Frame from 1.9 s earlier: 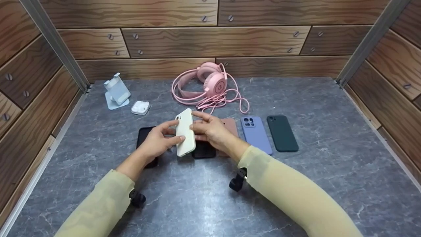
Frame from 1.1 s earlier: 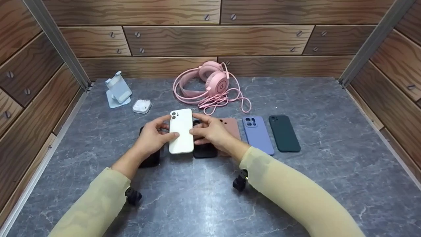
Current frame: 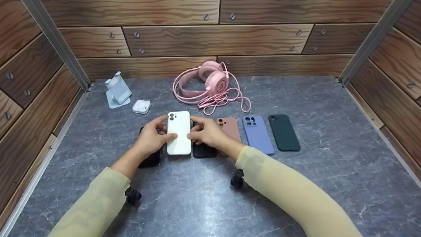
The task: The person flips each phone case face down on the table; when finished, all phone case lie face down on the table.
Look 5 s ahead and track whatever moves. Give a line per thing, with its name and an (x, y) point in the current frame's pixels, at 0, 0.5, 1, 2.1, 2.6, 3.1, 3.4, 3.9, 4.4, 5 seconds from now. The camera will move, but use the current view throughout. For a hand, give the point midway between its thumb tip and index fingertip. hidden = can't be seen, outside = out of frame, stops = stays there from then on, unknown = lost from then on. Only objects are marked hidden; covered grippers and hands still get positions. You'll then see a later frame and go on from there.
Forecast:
left hand: (180, 128) (180, 129) (180, 131) (182, 134) (181, 132) (170, 129) (162, 129) (150, 134) (150, 138) (151, 139)
right hand: (195, 129) (195, 130) (195, 132) (194, 136) (194, 136) (195, 134) (192, 131) (176, 133) (167, 140) (165, 147)

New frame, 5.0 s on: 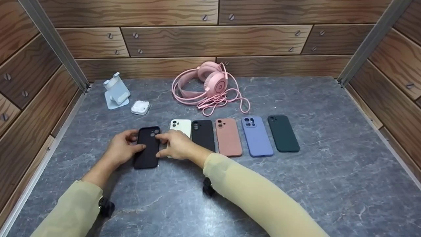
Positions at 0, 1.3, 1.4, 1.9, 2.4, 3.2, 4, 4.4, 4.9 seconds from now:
black phone case: (147, 147) (148, 143) (147, 142) (148, 141) (151, 142) (159, 142) (160, 140) (157, 137) (152, 139)
left hand: (150, 140) (151, 134) (151, 133) (151, 131) (157, 129) (166, 133) (164, 134) (160, 132) (156, 133)
right hand: (164, 148) (166, 147) (167, 143) (166, 135) (166, 132) (169, 129) (172, 128) (172, 126) (170, 134)

